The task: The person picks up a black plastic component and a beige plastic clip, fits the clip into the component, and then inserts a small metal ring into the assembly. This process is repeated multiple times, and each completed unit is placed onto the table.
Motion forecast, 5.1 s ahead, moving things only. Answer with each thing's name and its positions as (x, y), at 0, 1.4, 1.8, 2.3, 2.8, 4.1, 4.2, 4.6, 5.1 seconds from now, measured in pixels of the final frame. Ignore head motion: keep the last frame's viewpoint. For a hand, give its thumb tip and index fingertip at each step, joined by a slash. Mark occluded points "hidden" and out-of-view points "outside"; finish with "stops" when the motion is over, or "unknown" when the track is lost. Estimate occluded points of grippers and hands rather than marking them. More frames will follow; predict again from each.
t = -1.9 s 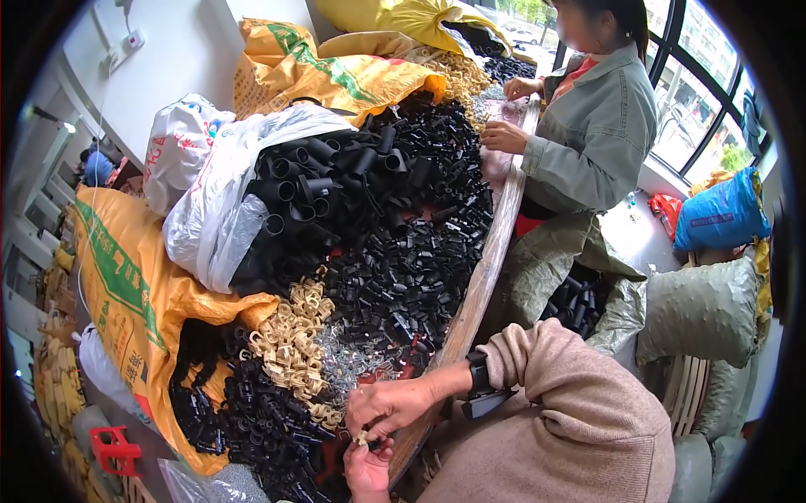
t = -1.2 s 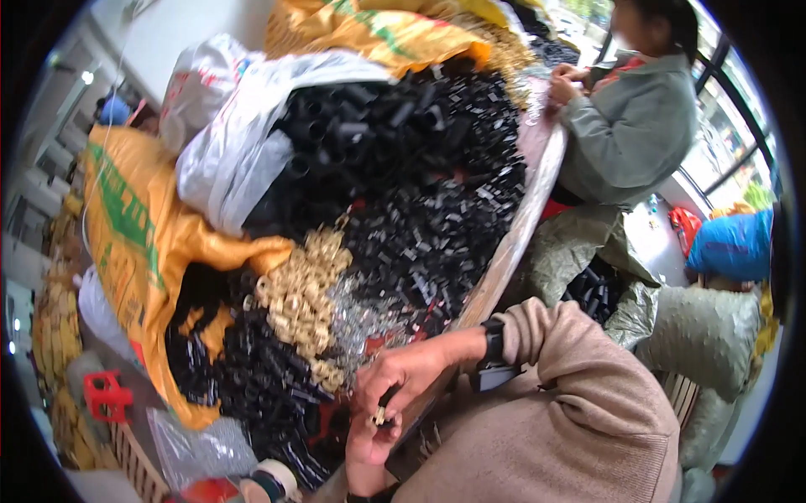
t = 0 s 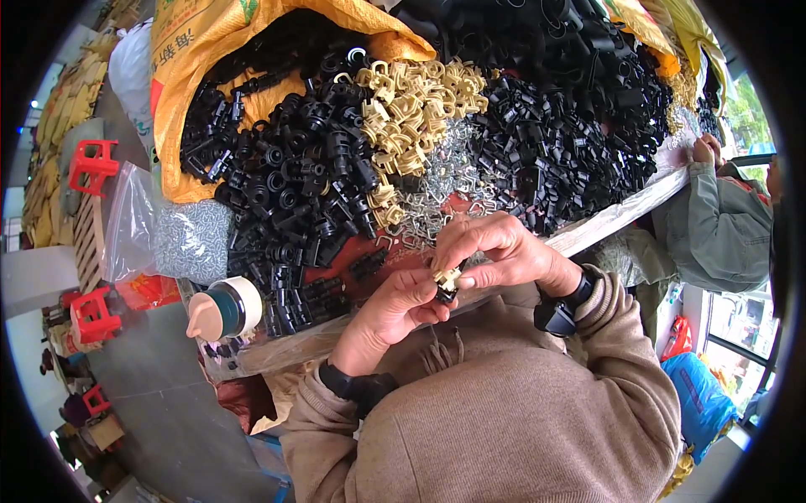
black plastic core component: (447, 293) (437, 257) (431, 247) (438, 245) (456, 224) (446, 232) (446, 231) (439, 233) (428, 236)
beige plastic clip: (447, 277) (436, 271) (430, 263) (438, 259) (455, 241) (440, 244) (440, 243) hidden hidden
small black plastic lever piece: hidden hidden hidden (502, 187) (471, 240) hidden hidden hidden hidden
black plastic tube sleeve: hidden hidden hidden hidden hidden (620, 120) (625, 120) (560, 155) (461, 236)
left hand: (426, 282)/(446, 284) (435, 275)/(440, 258) (425, 266)/(433, 252) (433, 262)/(441, 247) (452, 248)/(458, 226) (433, 241)/(441, 233) (433, 242)/(441, 233) (416, 236)/(423, 223) (440, 237)/(441, 221)
right hand: (464, 288)/(451, 272) (508, 196)/(507, 178) (510, 192)/(508, 179) (505, 192)/(499, 183) (479, 244)/(470, 226) (608, 118)/(612, 108) (614, 115)/(615, 106) (572, 134)/(549, 133) (459, 217)/(451, 212)

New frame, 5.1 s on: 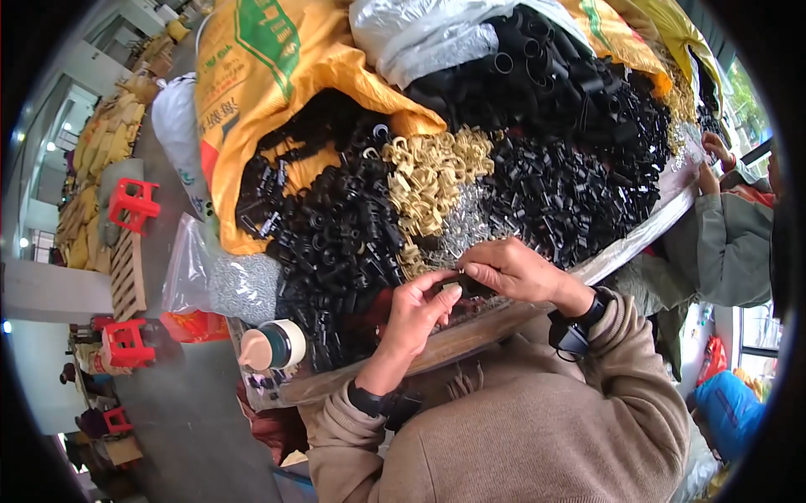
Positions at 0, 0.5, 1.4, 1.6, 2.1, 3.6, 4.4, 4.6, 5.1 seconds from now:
black plastic tube sleeve: (474, 287) (478, 290) (479, 300) (480, 298) (487, 299) (589, 297) hidden hidden hidden
black plastic core component: hidden hidden hidden hidden hidden hidden (394, 318) (412, 313) (433, 307)
left hand: (456, 288)/(458, 275) (468, 299)/(463, 280) (467, 314)/(441, 257) (468, 313)/(444, 257) (473, 309)/(452, 260) (438, 322)/(419, 289) (392, 314)/(401, 295) (409, 312)/(418, 294) (457, 312)/(451, 303)
right hand: (469, 271)/(464, 267) (473, 265)/(465, 263) (515, 313)/(440, 280) (511, 304)/(442, 278) (517, 286)/(454, 271) (608, 295)/(579, 290) (497, 270)/(498, 265) (492, 271)/(495, 265) (479, 278)/(483, 274)

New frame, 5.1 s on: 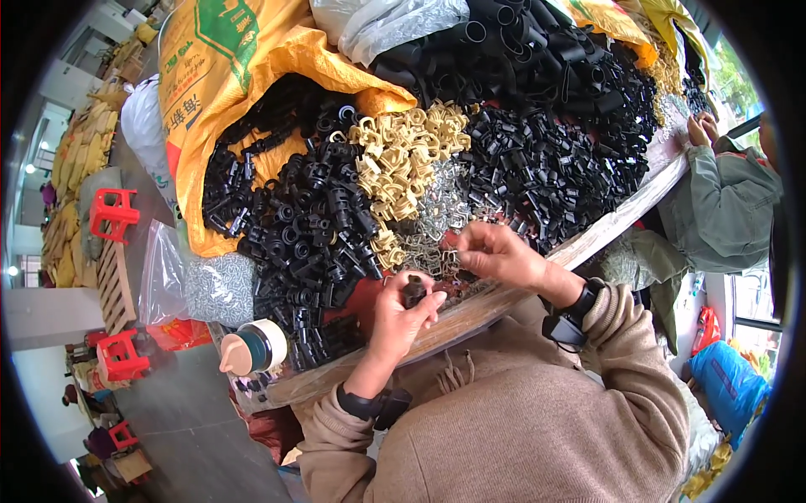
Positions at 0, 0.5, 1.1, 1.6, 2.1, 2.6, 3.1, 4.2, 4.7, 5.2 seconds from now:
black plastic core component: (413, 293) (420, 292) (429, 286) (449, 280) (455, 308) (393, 288) (405, 280) (427, 271) (436, 274) (442, 279)
small metal spring: (458, 254) (438, 275) hidden hidden hidden hidden hidden hidden hidden hidden
U-shaped metal ring: hidden hidden hidden hidden hidden hidden (451, 264) (441, 273) (440, 282) (417, 289)
left hand: (439, 297)/(432, 287) (439, 282)/(434, 280) (434, 282)/(442, 279) (437, 287)/(452, 272) (447, 297)/(460, 289) (387, 293)/(396, 286) (396, 289)/(406, 282) (413, 282)/(429, 270) (426, 286)/(433, 272) (434, 291)/(442, 279)
right hand: (460, 259)/(465, 255) (443, 273)/(444, 275) (455, 289)/(455, 281) (460, 297)/(460, 287) (462, 303)/(463, 297) (462, 264)/(457, 251) (452, 256)/(448, 254) (454, 276)/(455, 271) (448, 283)/(453, 277) (455, 290)/(456, 282)

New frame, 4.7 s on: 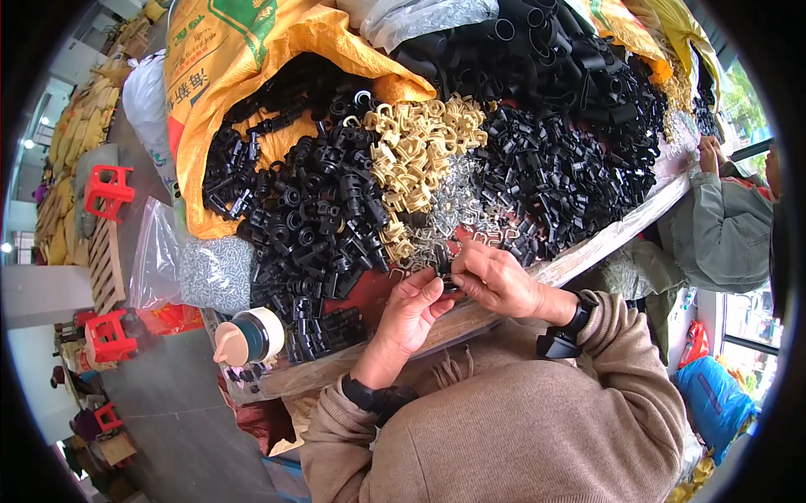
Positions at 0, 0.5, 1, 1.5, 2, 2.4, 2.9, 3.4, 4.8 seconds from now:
black plastic core component: (445, 270) (450, 276) (402, 285) (411, 284) (431, 279) (433, 276) (434, 280) (441, 284) (439, 285)
U-shaped metal ring: (448, 279) (424, 284) (402, 289) (411, 287) hidden hidden hidden hidden hidden
beige plastic clip: hidden hidden (401, 250) (437, 275) (437, 287) (438, 286) (438, 293) (442, 296) hidden
left hand: (433, 282)/(440, 268) (441, 288)/(449, 276) (395, 299)/(404, 290) (397, 300)/(402, 282) (418, 294)/(426, 277) (422, 292)/(431, 278) (427, 293)/(438, 288) stops
right hand: (458, 280)/(463, 274) (463, 288)/(464, 280) (425, 265)/(421, 258) (440, 270)/(439, 270) (439, 279)/(444, 278) (439, 278)/(447, 273) (444, 294)/(448, 281) (452, 290)/(456, 282) (456, 298)/(455, 290)

